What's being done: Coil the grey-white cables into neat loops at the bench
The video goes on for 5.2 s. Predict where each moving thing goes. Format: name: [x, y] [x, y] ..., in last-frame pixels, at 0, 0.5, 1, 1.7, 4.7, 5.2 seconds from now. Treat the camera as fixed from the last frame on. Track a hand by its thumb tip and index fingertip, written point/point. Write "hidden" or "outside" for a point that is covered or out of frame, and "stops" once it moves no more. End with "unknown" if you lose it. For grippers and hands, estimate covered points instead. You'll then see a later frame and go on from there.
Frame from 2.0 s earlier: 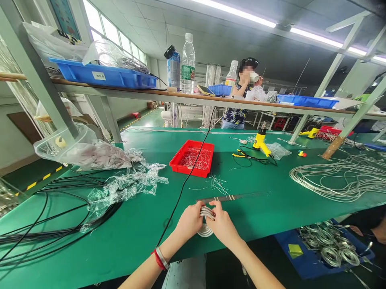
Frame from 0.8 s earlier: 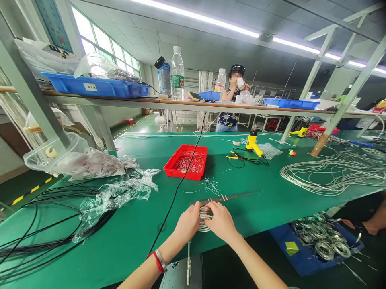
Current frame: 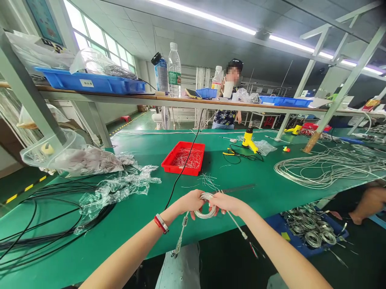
coiled grey-white cable: [205, 206] [200, 211] [200, 213] [204, 213] [271, 286] [263, 280]
left hand: [204, 204]/[210, 205] [194, 207]/[199, 202] [192, 209]/[200, 203] [197, 214]/[203, 202] [260, 269]/[273, 272] outside/[272, 265]
right hand: [207, 204]/[209, 210] [205, 209]/[202, 205] [204, 209]/[203, 207] [207, 210]/[204, 207] [274, 265]/[274, 244] unknown

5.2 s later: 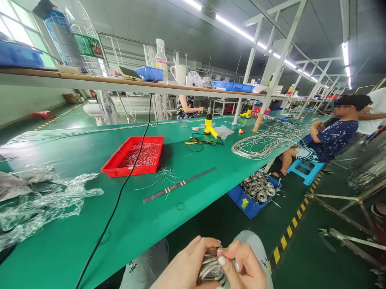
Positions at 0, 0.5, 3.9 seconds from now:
left hand: [213, 284]/[220, 250] [215, 257]/[215, 256] unknown

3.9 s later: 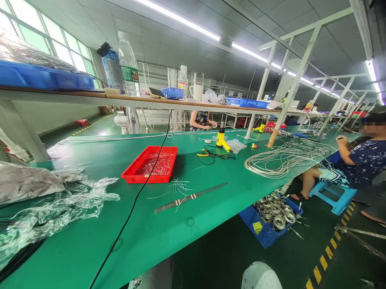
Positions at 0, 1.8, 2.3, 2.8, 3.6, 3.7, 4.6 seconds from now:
coiled grey-white cable: hidden hidden hidden [196, 276] outside outside [194, 288]

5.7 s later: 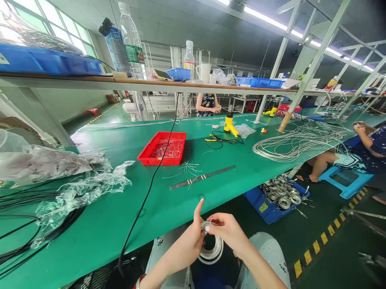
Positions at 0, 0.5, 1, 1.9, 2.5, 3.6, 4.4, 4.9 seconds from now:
coiled grey-white cable: [210, 243] [209, 229] [213, 227] [194, 222] [175, 194] [172, 178] [167, 183] [164, 185]
left hand: [204, 231]/[202, 201] [203, 218]/[199, 201] [218, 222]/[214, 216] [186, 213]/[195, 207] [174, 182]/[176, 180] [174, 174]/[173, 174] [166, 180]/[165, 181] [163, 181]/[166, 182]
right hand: [207, 228]/[205, 224] [213, 219]/[214, 209] [222, 224]/[219, 209] [202, 212]/[195, 207] [187, 188]/[186, 180] [195, 236]/[189, 246] [193, 244]/[186, 254] [191, 171]/[193, 172]

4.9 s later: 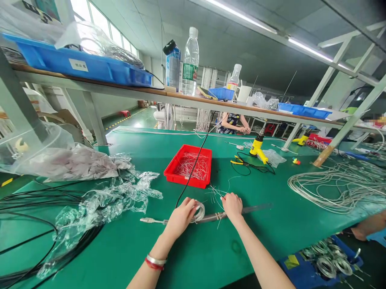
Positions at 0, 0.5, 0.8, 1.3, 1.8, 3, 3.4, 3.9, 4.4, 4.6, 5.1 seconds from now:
coiled grey-white cable: [197, 211] [199, 214] [199, 214] [200, 214] [198, 213] [199, 217] [201, 223] stops
white twist tie: [221, 197] [210, 231] [199, 209] [205, 212] [200, 215] [206, 210] stops
left hand: [197, 206]/[198, 208] [200, 208]/[202, 208] [201, 211]/[203, 211] [200, 211]/[202, 208] [199, 210]/[201, 208] [205, 213]/[204, 204] [207, 214]/[206, 215] [208, 216]/[208, 214] [206, 221]/[209, 210] [206, 223]/[208, 207] [207, 218]/[206, 216]
right hand: [223, 196]/[225, 199] [217, 236]/[223, 250] [204, 217]/[204, 228] [208, 211]/[206, 214] [202, 221]/[197, 222] [207, 207]/[204, 207] [209, 210]/[207, 212] [210, 210]/[207, 212] [210, 210]/[212, 212] [211, 210]/[212, 214] [209, 210]/[212, 218]

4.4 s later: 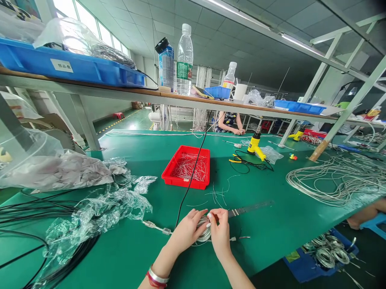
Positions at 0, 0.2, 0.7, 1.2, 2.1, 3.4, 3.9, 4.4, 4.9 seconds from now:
white twist tie: [209, 216] [209, 216] [208, 216] [209, 216] [208, 214] [208, 215] [209, 224] [211, 231] [211, 230]
left hand: [208, 224]/[210, 213] [208, 227]/[209, 210] [209, 221]/[208, 219] [210, 217]/[205, 222] [207, 219]/[205, 218] [210, 219]/[208, 222] [210, 226]/[208, 227] [210, 236]/[205, 235] [208, 239]/[204, 239]
right hand: [212, 213]/[213, 215] [212, 213]/[214, 216] [211, 213]/[214, 221] [214, 212]/[215, 213] [212, 212]/[218, 224] [211, 212]/[215, 221] [214, 222]/[209, 219] [219, 229]/[211, 232] [218, 235]/[211, 237]

